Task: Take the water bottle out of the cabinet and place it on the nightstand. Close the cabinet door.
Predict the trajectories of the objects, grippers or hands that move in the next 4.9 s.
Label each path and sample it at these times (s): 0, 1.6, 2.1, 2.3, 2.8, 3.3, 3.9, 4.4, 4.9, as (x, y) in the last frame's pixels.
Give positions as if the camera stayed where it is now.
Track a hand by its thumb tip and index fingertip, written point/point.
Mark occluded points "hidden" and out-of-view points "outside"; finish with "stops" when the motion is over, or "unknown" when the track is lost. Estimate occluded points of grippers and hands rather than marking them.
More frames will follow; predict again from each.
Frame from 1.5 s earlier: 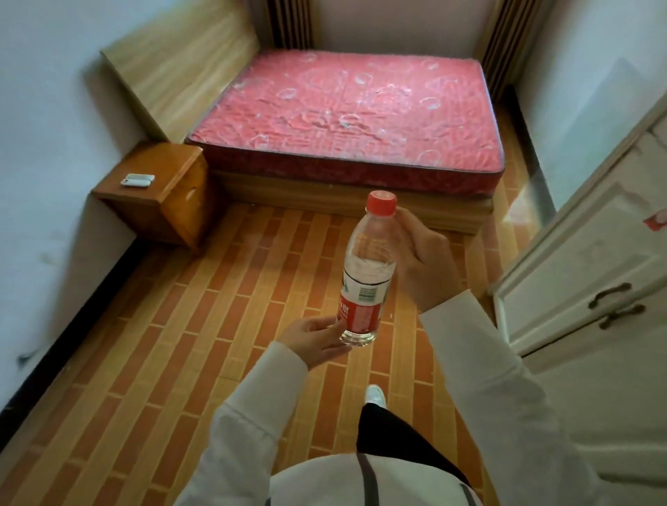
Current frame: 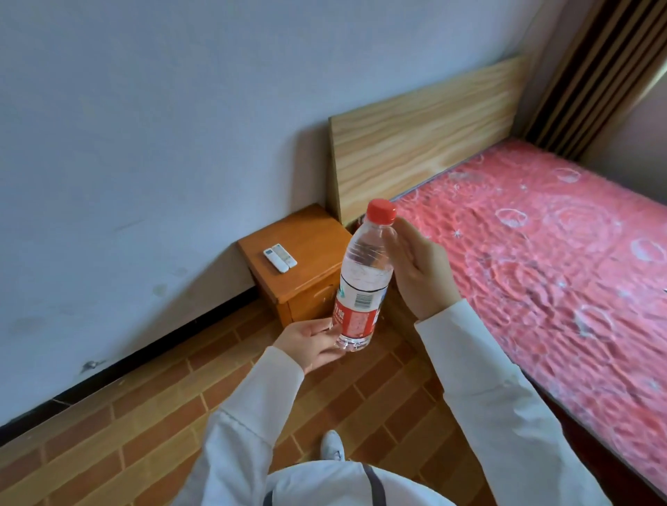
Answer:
clear water bottle with red cap: (365, 276) (303, 178) (299, 213) (300, 218) stops
left hand: (346, 330)/(341, 319) (303, 203)/(299, 203) (301, 230)/(299, 233) (302, 234)/(298, 235) (306, 238)/(298, 234) (299, 236)/(290, 228) (282, 194)/(272, 185) (285, 179)/(273, 168) (263, 210)/(243, 199)
right hand: (387, 230)/(374, 222) (303, 157)/(301, 158) (299, 201)/(296, 198) (301, 208)/(298, 205) (304, 211)/(299, 206) (317, 219)/(315, 210) (327, 173)/(323, 163) (331, 165)/(325, 153) (294, 170)/(281, 159)

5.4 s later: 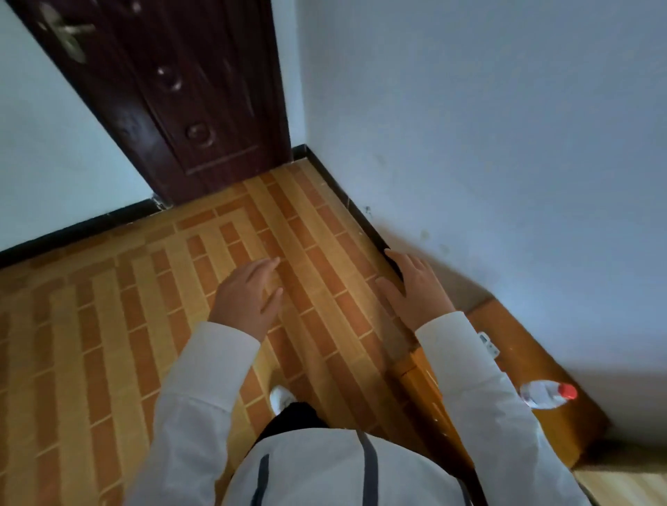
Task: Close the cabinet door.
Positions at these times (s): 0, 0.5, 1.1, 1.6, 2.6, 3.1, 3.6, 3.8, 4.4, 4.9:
left hand: (277, 288)/(276, 259) (87, 272)/(79, 246) outside outside outside outside outside outside outside outside
right hand: (378, 276)/(386, 249) (183, 224)/(186, 200) (38, 181)/(33, 166) outside outside outside outside outside outside outside

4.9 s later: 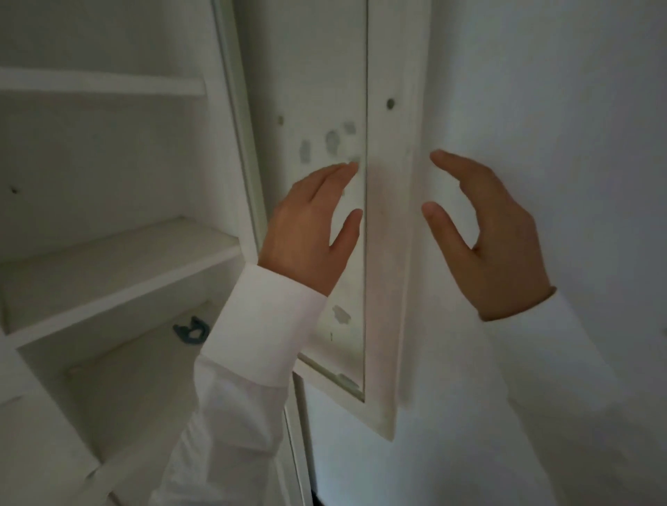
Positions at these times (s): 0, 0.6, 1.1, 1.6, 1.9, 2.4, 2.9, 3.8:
white glass-paneled cabinet door: (323, 157) (329, 109) (321, 113) (260, 124) (211, 123) (119, 124) (91, 130) (84, 140)
left hand: (352, 208)/(348, 164) (391, 190)/(374, 135) (396, 203)/(366, 144) (312, 226)/(262, 166) (227, 236)/(181, 178) (11, 260)/outside outside outside
right hand: (434, 200)/(442, 156) (425, 121)/(428, 78) (410, 125)/(416, 74) (295, 135)/(298, 61) (196, 147)/(194, 60) outside outside outside

